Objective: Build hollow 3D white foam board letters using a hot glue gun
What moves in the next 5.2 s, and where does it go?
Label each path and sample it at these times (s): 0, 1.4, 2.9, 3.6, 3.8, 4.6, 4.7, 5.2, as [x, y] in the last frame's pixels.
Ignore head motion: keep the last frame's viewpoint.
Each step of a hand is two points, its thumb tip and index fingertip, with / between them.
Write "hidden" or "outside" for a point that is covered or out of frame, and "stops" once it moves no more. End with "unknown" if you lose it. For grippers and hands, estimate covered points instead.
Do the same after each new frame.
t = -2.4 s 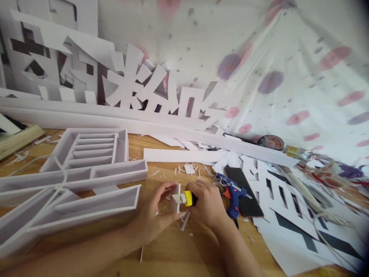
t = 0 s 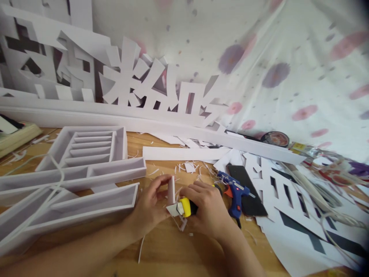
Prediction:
small square white foam board piece: [172, 191] [172, 192] [172, 194] [173, 199] [173, 200] [181, 218] [177, 206] [172, 197]
yellow and black utility knife: [194, 206] [195, 204] [194, 205] [198, 200] [198, 199] [205, 189] [205, 188] [209, 185]
left hand: [179, 210]/[172, 177] [178, 208]/[173, 181] [178, 210]/[173, 182] [179, 213]/[175, 186] [179, 212]/[176, 186] [185, 232]/[184, 198] [184, 225]/[182, 191] [175, 210]/[178, 184]
right hand: [186, 208]/[181, 203] [188, 207]/[185, 204] [186, 208]/[185, 207] [192, 202]/[188, 199] [192, 201]/[188, 198] [197, 189]/[194, 188] [197, 187]/[196, 187] [195, 179]/[194, 183]

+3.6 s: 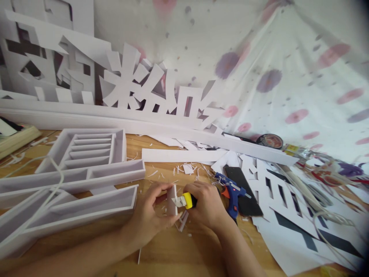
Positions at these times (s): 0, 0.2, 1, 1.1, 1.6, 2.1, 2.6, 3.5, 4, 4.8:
small square white foam board piece: [172, 200] [172, 201] [180, 219] [176, 207] [171, 197] [171, 201] [174, 202] [118, 174] [107, 177] [151, 200]
yellow and black utility knife: [196, 201] [197, 200] [203, 190] [203, 189] [207, 186] [198, 189] [199, 191] [199, 191] [196, 189] [191, 187]
left hand: [178, 213]/[174, 187] [178, 213]/[175, 187] [184, 233]/[183, 199] [183, 226]/[180, 192] [175, 211]/[177, 185] [174, 191]/[175, 187] [166, 204]/[179, 186] [74, 193]/[76, 196] [80, 196]/[90, 185] [156, 187]/[152, 205]
right hand: [190, 203]/[186, 201] [190, 202]/[187, 199] [195, 190]/[193, 190] [196, 188]/[194, 189] [194, 180]/[193, 184] [189, 185]/[190, 176] [179, 204]/[172, 193] [117, 174]/[123, 183] [111, 174]/[119, 185] [175, 185]/[179, 178]

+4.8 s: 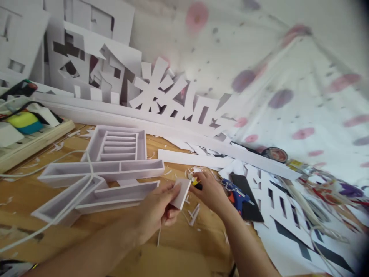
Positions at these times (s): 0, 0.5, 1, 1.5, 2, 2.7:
small square white foam board piece: [181, 193] [189, 184] [188, 188] [189, 189] [188, 188] [191, 182]
yellow and black utility knife: [203, 188] [213, 186] [202, 207] [199, 207] [200, 206] [213, 193]
left hand: [187, 183]/[179, 198] [195, 174]/[186, 189] [193, 178]/[185, 193] [191, 177]/[187, 193] [190, 177]/[188, 193] [196, 183]/[191, 184]
right hand: [189, 184]/[192, 179] [204, 183]/[206, 178] [189, 209]/[186, 200] [186, 210]/[186, 199] [186, 208]/[185, 200] [206, 190]/[203, 186]

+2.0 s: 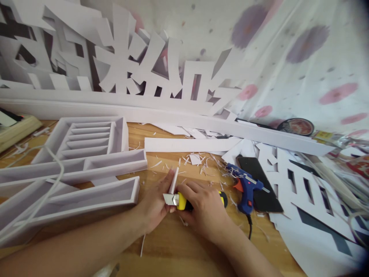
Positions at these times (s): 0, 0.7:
small square white foam board piece: [173, 183] [177, 175]
yellow and black utility knife: [194, 202] [211, 184]
left hand: [173, 168]/[175, 189] [182, 176]/[179, 177]
right hand: [177, 206]/[175, 196] [201, 181]/[198, 177]

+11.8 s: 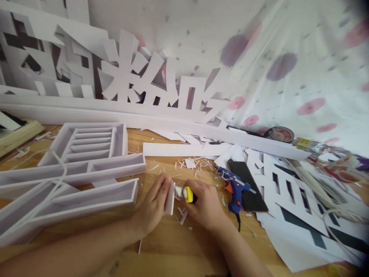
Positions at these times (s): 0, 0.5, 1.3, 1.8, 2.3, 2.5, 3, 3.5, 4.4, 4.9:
small square white foam board piece: [170, 198] [168, 194] [172, 199] [168, 196] [112, 173] [118, 179] [124, 178] [123, 181] hidden hidden
yellow and black utility knife: [195, 197] [188, 208] [200, 187] [206, 193] stops
left hand: [169, 179]/[173, 186] [169, 188]/[172, 181] [170, 183]/[177, 183] [162, 187]/[175, 179] [62, 182]/[79, 173] [64, 186]/[79, 179] [69, 189]/[84, 177] [68, 187]/[81, 182] unknown
right hand: [184, 197]/[187, 198] [178, 208]/[175, 208] [186, 180]/[189, 175] [158, 201]/[159, 188] [121, 174]/[120, 175] [125, 178]/[126, 182] [127, 178]/[125, 185] [122, 180]/[124, 185] [157, 178]/[154, 175] [158, 182]/[154, 178]

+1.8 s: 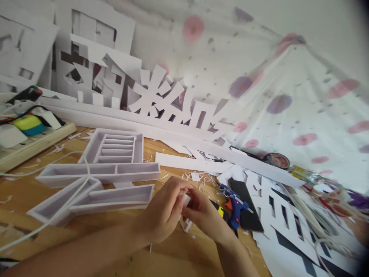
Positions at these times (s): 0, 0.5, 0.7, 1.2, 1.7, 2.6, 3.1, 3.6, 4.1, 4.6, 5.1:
small square white foam board piece: [185, 202] [136, 176] [137, 182] [141, 182] [141, 184] hidden hidden [143, 171] [140, 173] [125, 177] [127, 172]
left hand: [182, 194]/[193, 189] [103, 178]/[115, 173] [102, 182]/[112, 178] [103, 185]/[114, 176] [104, 183]/[111, 180] unknown
right hand: [176, 205]/[174, 194] [143, 178]/[142, 178] [144, 182]/[144, 185] [144, 182]/[142, 188] [140, 183]/[141, 188] [169, 186]/[167, 182] [169, 189]/[166, 185] [169, 186]/[165, 187] [166, 188]/[162, 188] [166, 188]/[163, 189] [165, 191]/[162, 190]

